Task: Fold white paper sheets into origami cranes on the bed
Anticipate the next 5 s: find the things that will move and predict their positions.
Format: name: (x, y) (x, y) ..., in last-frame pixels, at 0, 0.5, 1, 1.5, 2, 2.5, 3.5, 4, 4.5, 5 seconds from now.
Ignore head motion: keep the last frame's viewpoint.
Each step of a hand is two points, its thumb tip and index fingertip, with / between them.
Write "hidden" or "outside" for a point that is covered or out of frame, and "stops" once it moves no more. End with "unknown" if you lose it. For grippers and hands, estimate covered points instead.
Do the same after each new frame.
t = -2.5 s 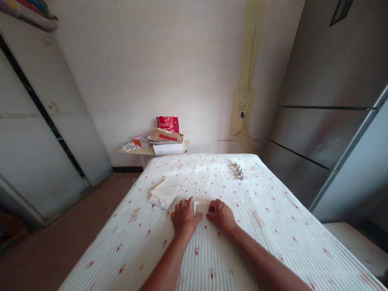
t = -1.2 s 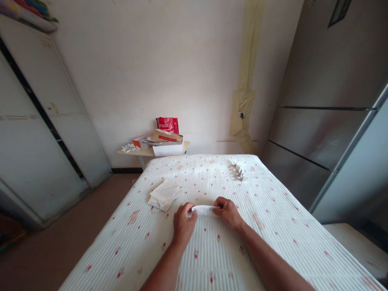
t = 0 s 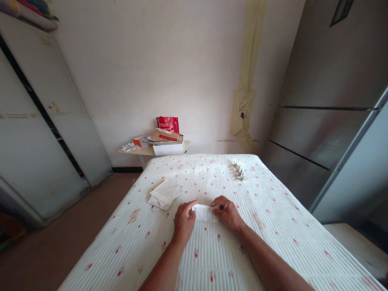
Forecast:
left hand: (191, 213)/(197, 201) (197, 215)/(200, 205) (195, 207)/(193, 211) (196, 210)/(192, 197) (196, 219)/(200, 207) (205, 235)/(208, 215) (203, 230)/(205, 207) (202, 228)/(203, 201) (201, 227)/(206, 207) (202, 227)/(206, 207)
right hand: (217, 211)/(211, 207) (217, 204)/(215, 205) (216, 204)/(217, 203) (210, 215)/(209, 215) (215, 215)/(211, 215) (215, 214)/(210, 214) (217, 213)/(212, 211) stops

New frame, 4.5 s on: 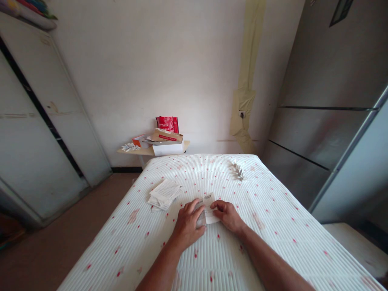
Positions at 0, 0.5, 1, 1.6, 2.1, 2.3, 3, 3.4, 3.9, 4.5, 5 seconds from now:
white printed paper sheet: (208, 211) (208, 211) (208, 210) (205, 206) (204, 207) (201, 206) (201, 210) (203, 217) (204, 215) (202, 211) (202, 211)
left hand: (201, 227)/(206, 208) (201, 227)/(205, 207) (202, 228)/(205, 206) (202, 211)/(202, 198) (199, 212)/(189, 192) (194, 212)/(192, 191) (188, 214)/(194, 214) (191, 220)/(201, 215) (192, 225)/(200, 229) (193, 209)/(190, 218) (193, 209)/(190, 213)
right hand: (216, 212)/(212, 210) (216, 212)/(212, 211) (216, 212)/(212, 210) (214, 213)/(208, 202) (213, 213)/(209, 198) (211, 214)/(206, 212) (213, 220)/(205, 215) (212, 217)/(210, 218) (216, 224)/(212, 227) (211, 204)/(212, 209) (211, 205)/(212, 208)

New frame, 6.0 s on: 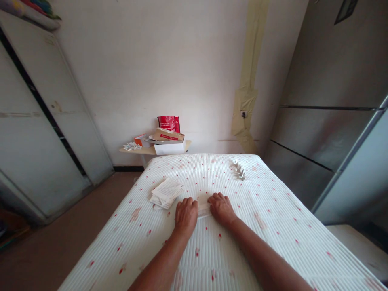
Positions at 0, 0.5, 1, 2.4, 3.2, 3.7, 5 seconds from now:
left hand: (195, 207)/(196, 209) (199, 211)/(197, 213) (199, 215)/(197, 211) (199, 217)/(197, 210) (198, 218)/(196, 203) (190, 220)/(191, 202) (189, 219)/(196, 202)
right hand: (213, 204)/(209, 204) (219, 206)/(217, 206) (208, 214)/(211, 197) (212, 213)/(206, 214) (215, 215)/(208, 212) (216, 215)/(208, 212) (221, 214)/(213, 211)

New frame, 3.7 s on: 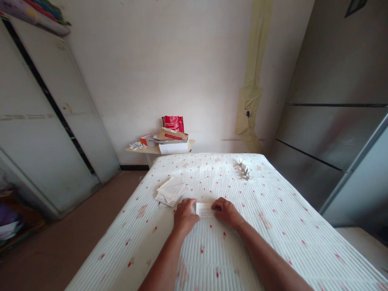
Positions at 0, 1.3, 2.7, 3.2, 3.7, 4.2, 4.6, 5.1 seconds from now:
left hand: (194, 218)/(195, 201) (194, 217)/(200, 201) (196, 217)/(204, 201) (208, 225)/(207, 207) (200, 228)/(200, 208) (198, 228)/(200, 209) (198, 228)/(200, 207) (199, 218)/(193, 199)
right hand: (220, 214)/(212, 211) (225, 213)/(217, 209) (216, 226)/(214, 203) (216, 225)/(214, 203) (215, 227)/(213, 202) (214, 238)/(210, 210) (222, 234)/(217, 209) (218, 216)/(214, 194)

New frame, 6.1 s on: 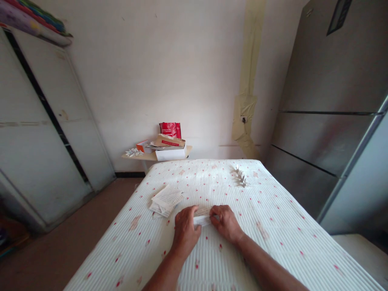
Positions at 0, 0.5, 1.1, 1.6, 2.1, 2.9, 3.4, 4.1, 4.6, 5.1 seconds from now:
white printed paper sheet: (202, 217) (205, 212) (210, 221) (210, 225) (210, 222) (208, 216) (208, 213) (209, 217) (210, 223) (210, 225)
left hand: (194, 225)/(198, 209) (200, 222)/(199, 209) (203, 220)/(204, 222) (203, 222)/(203, 222) (203, 222)/(204, 211) (199, 225)/(201, 216) (196, 221)/(200, 218) (200, 223)/(204, 223) (202, 228)/(205, 230) (201, 230)/(204, 231)
right hand: (215, 217)/(211, 219) (214, 212)/(216, 214) (218, 218)/(220, 219) (221, 214)/(221, 213) (220, 217)/(221, 214) (219, 227)/(215, 229) (220, 222)/(220, 216) (220, 224)/(221, 223) (218, 228)/(219, 222) (217, 230)/(215, 229)

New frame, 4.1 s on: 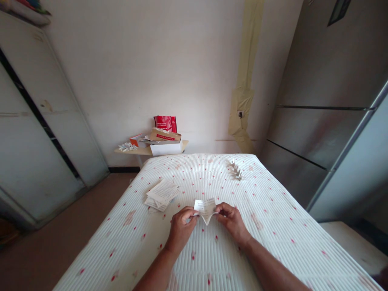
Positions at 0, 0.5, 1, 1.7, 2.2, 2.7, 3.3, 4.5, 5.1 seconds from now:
left hand: (196, 216)/(200, 216) (198, 221)/(201, 223) (198, 223)/(200, 223) (200, 220)/(197, 227) (197, 217)/(198, 219) (197, 220)/(196, 226) (201, 219)/(198, 229) (202, 218)/(201, 226) (203, 221)/(204, 225)
right hand: (216, 217)/(217, 216) (214, 221)/(215, 215) (213, 222)/(211, 221) (213, 223)/(211, 222) (211, 219)/(211, 223) (211, 221)/(213, 220) (208, 220)/(207, 222) stops

